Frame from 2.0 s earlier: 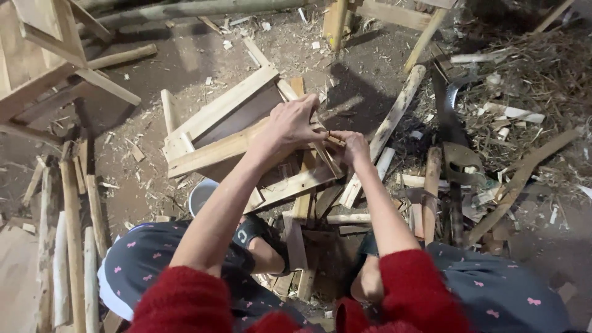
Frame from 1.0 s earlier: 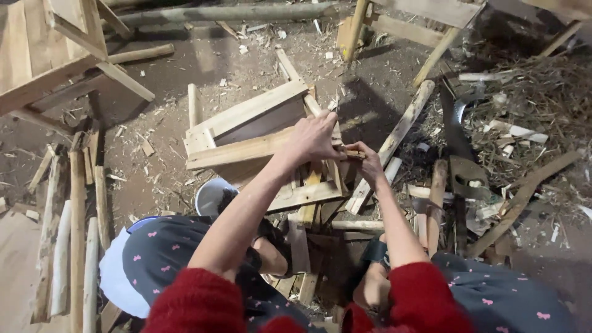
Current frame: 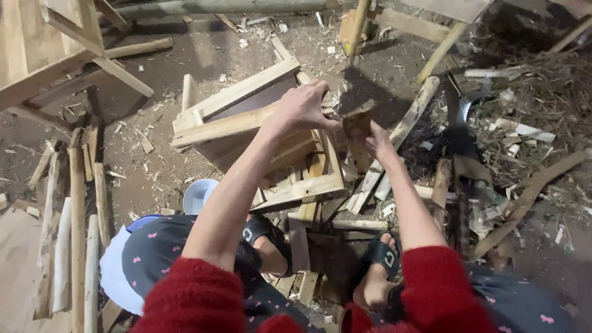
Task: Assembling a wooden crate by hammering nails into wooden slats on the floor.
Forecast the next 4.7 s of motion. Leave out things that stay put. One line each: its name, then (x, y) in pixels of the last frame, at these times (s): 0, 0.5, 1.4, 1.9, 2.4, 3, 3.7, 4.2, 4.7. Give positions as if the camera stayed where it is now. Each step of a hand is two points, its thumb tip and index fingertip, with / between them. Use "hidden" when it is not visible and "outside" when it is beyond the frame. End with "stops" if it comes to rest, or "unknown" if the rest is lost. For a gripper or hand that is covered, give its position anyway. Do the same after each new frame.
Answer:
short wooden board: (359, 139) (352, 139) (335, 147) (337, 149) (338, 150) (335, 151) (332, 144) stops
left hand: (337, 127)/(325, 96) (340, 126)/(331, 96) (333, 134)/(326, 81) (327, 125)/(318, 92) (328, 128)/(318, 93) (325, 128)/(316, 94) (141, 95)/(138, 81) (224, 200)/(224, 200) (221, 200)/(225, 203)
right hand: (354, 127)/(356, 124) (346, 131)/(346, 128) (331, 108)/(333, 90) (339, 112)/(335, 97) (338, 115)/(334, 98) (328, 122)/(333, 99) (332, 113)/(324, 103) (330, 117)/(322, 107) (331, 119)/(323, 110)

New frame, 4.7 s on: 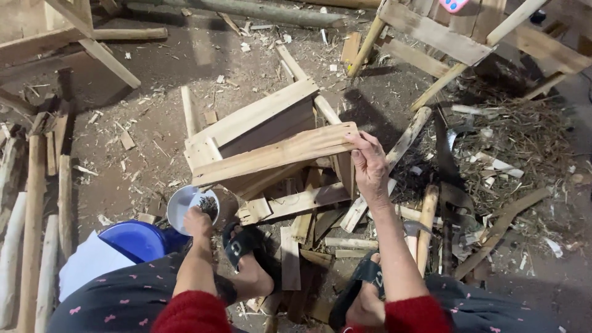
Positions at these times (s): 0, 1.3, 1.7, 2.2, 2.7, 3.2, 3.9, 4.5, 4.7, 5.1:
left hand: (198, 211)/(201, 214) (197, 207)/(199, 207) (199, 203)/(187, 203) (195, 224)/(184, 223) (205, 215)/(205, 217) (199, 218)/(199, 219) (195, 210)/(195, 210) (188, 211)/(193, 217) (199, 216)/(190, 221) (190, 210)/(189, 215)

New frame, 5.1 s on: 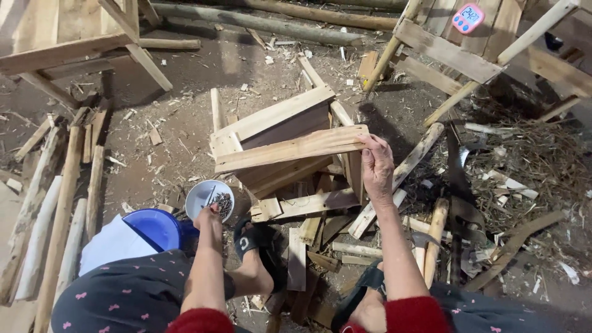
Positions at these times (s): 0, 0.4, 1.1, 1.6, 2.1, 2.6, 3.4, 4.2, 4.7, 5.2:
long thin metal rod: (211, 195) (202, 177) (182, 142) (170, 152) hidden hidden (192, 212) stops
small metal nail: hidden hidden hidden hidden hidden (201, 208) (200, 141) (349, 128) stops
left hand: (205, 207)/(203, 212) (205, 189)/(207, 188) (182, 161)/(190, 159) (176, 166)/(183, 165) (190, 196)/(198, 208) (196, 207)/(197, 204) (211, 132)/(204, 126) (353, 126)/(353, 122) (354, 128)/(355, 124) (356, 130)/(356, 126)

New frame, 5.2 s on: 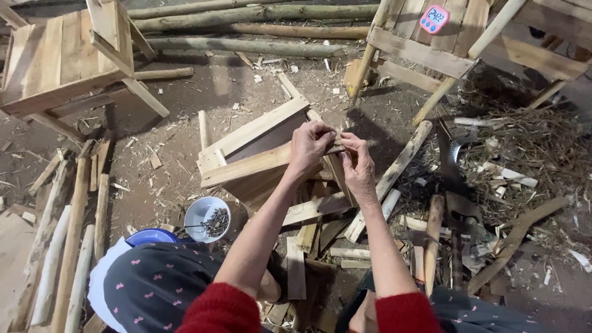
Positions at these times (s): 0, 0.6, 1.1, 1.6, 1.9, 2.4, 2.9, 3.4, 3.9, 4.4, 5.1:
claw hammer with black grip: (418, 262) (418, 262) (418, 262) (425, 269) (424, 265) (421, 257) (419, 181) (388, 135) (368, 123) (362, 128) (364, 131)
right hand: (341, 151)/(342, 141) (380, 146)/(380, 135) (461, 232)/(463, 230) (416, 263)/(421, 263) (418, 268)/(430, 262) (412, 256)/(418, 256) (411, 178)/(414, 186) (374, 109)/(387, 123) (373, 108)/(387, 115) (373, 115)/(387, 125) (374, 110)/(388, 123)

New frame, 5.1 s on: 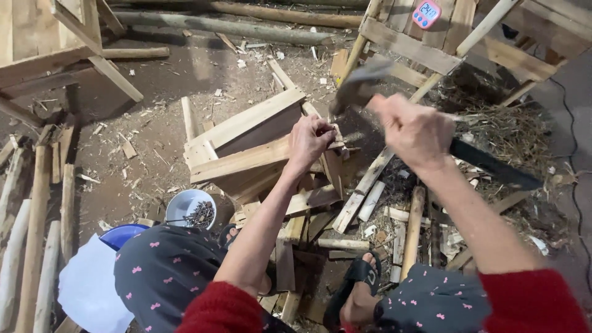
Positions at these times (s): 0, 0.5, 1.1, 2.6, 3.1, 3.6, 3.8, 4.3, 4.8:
claw hammer with black grip: (405, 118) (417, 116) (404, 124) (408, 119) (389, 116) (421, 106) (423, 112) (401, 119) (399, 111)
left hand: (335, 135)/(332, 132) (333, 139)/(335, 130) (332, 136)/(332, 131) (318, 129)/(314, 132) (321, 134)/(315, 135) (347, 152)/(340, 120) (342, 149)/(340, 120) (339, 150)/(337, 129) (338, 150)/(339, 128)
right hand: (376, 103)/(388, 116) (398, 101)/(404, 107) (382, 113)/(391, 116) (389, 106)/(398, 114) (349, 101)/(374, 113) (410, 88)/(413, 99) (406, 95)/(417, 109) (379, 109)/(389, 116) (378, 94)/(392, 115)

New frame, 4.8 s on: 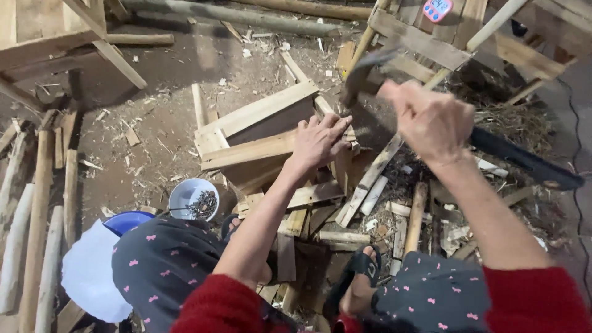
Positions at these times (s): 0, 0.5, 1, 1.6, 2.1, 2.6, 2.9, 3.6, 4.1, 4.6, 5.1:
claw hammer with black grip: (416, 106) (428, 107) (423, 113) (414, 119) (419, 118) (419, 126) (421, 123) (414, 125) (416, 112) (430, 98) (420, 106)
right hand: (393, 88)/(406, 111) (409, 95)/(419, 98) (404, 103)/(411, 108) (395, 105)/(408, 114) (407, 106)/(407, 109) (404, 117)/(408, 119) (407, 114)/(411, 118) (399, 115)/(404, 119) (401, 99)/(406, 110) (407, 83)/(413, 81) (403, 95)/(404, 99)

